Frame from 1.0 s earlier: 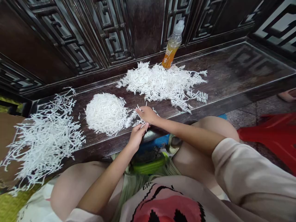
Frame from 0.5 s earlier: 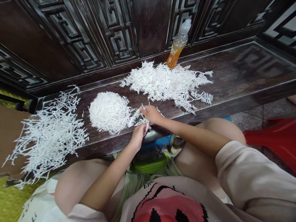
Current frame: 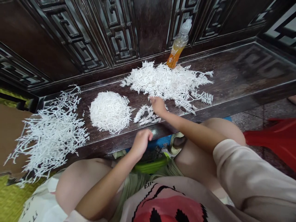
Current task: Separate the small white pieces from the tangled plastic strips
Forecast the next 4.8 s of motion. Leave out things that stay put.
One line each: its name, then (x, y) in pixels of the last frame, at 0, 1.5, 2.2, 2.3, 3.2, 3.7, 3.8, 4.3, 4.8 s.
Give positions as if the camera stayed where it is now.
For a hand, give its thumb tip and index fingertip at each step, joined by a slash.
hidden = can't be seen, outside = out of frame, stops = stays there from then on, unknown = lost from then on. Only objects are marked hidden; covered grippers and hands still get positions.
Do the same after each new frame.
branched white plastic strip cluster: (146, 114) (141, 117) (141, 115) (141, 115) (142, 117) (141, 118) (142, 118) (141, 119) (153, 114)
left hand: (149, 133)/(149, 138) (148, 122)/(151, 126) (145, 122)/(144, 131) (145, 122)/(144, 132) (142, 120)/(144, 128) (147, 125)/(147, 126) (149, 125)/(149, 125) (154, 126)/(156, 133) (155, 132)/(157, 140)
right hand: (148, 97)/(151, 105) (140, 105)/(146, 113) (142, 105)/(145, 113) (142, 105)/(145, 113) (140, 105)/(147, 112) (139, 107)/(145, 114) (140, 106)/(145, 113) (139, 108)/(145, 114) (148, 95)/(153, 102)

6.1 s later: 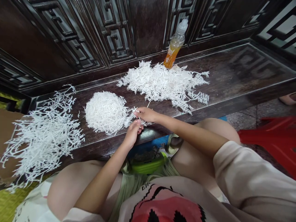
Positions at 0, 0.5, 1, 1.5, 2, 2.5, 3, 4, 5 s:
left hand: (140, 120)/(143, 126) (143, 122)/(143, 122) (141, 121)/(143, 121) (139, 122)/(141, 126) (138, 126)/(141, 132) (136, 121)/(138, 125) (106, 111)/(107, 113) (123, 115)/(122, 111) (143, 123)/(142, 131)
right hand: (134, 113)/(138, 118) (133, 110)/(136, 116) (132, 112)/(135, 118) (133, 109)/(136, 116) (140, 101)/(142, 109) stops

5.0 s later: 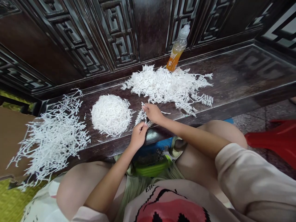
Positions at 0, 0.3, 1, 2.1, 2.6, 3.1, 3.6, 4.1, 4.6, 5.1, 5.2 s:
branched white plastic strip cluster: (144, 117) (154, 114) (144, 120) (151, 125) (151, 127) (152, 126) (151, 127) (150, 131) stops
left hand: (147, 125)/(146, 133) (139, 126)/(136, 134) (124, 116)/(121, 115) (138, 118)/(140, 117) (133, 116)/(134, 112) (135, 116)/(139, 118) (137, 119)/(139, 115) (142, 121)/(144, 123) (137, 119)/(138, 126) (135, 117)/(135, 124) (134, 117)/(135, 124)
right hand: (144, 106)/(145, 111) (150, 97)/(151, 103) (141, 111)/(143, 116) (142, 121)/(137, 118) (139, 121)/(142, 123) (141, 117)/(143, 121) (140, 118)/(142, 123) (142, 125)/(145, 125) (140, 122)/(144, 126) (140, 120)/(146, 123) (140, 120)/(147, 122)

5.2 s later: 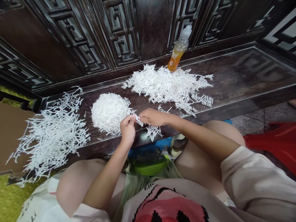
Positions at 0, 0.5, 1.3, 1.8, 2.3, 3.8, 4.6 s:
branched white plastic strip cluster: (150, 128) (150, 129) (153, 131) (153, 130) (150, 126) (150, 127) (157, 117)
left hand: (134, 115)/(135, 123) (132, 116)/(134, 122) (142, 122)/(139, 130) (142, 122)/(142, 129) (140, 122)/(141, 128) (141, 122)/(140, 122) (127, 124)/(129, 125)
right hand: (140, 119)/(147, 121) (141, 119)/(148, 121) (144, 124)/(148, 124) (145, 122)/(149, 123) (143, 118)/(144, 118) (142, 120)/(143, 118) (148, 107)/(151, 109)

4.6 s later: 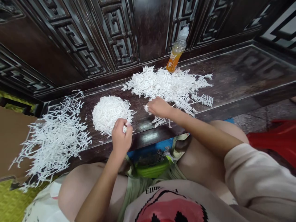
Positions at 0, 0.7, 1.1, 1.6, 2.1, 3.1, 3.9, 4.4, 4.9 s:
branched white plastic strip cluster: (158, 118) (156, 130) (154, 129) (154, 129) (160, 117) (161, 125) (161, 125) (158, 128) (155, 129)
left hand: (129, 126)/(130, 127) (142, 124)/(142, 121) (141, 124)/(141, 124) (142, 123)/(142, 125) (143, 130)/(143, 131) (144, 124)/(145, 116) (139, 122)/(138, 121) (148, 123)/(147, 118) (146, 123)/(146, 116)
right hand: (149, 108)/(152, 109) (144, 124)/(145, 123) (143, 121)/(146, 122) (143, 121)/(146, 121) (150, 106)/(153, 108) (153, 121)/(156, 121) (152, 119)/(155, 121) (150, 120)/(153, 123) (147, 120)/(151, 123)

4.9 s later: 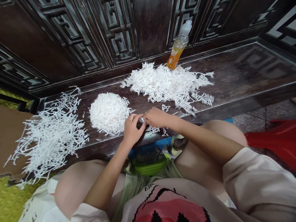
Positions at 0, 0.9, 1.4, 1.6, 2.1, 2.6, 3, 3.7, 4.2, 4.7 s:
branched white plastic strip cluster: (153, 129) (153, 129) (151, 130) (148, 129) (148, 129) (149, 126) (146, 129) stops
left hand: (144, 123)/(144, 115) (144, 123)/(143, 121) (140, 121)/(140, 123) (137, 119)/(137, 124) (136, 123)/(136, 128) (117, 117)/(116, 115) (121, 115)/(117, 107) (134, 118)/(134, 113) (138, 122)/(138, 120) (135, 121)/(138, 121)
right hand: (145, 119)/(149, 122) (145, 120)/(147, 122) (143, 121)/(144, 123) (141, 119)/(142, 122) (145, 119)/(144, 121) (143, 115)/(145, 118) (141, 120)/(141, 123) (139, 121)/(137, 121) (139, 117)/(141, 118) (141, 115)/(142, 116)

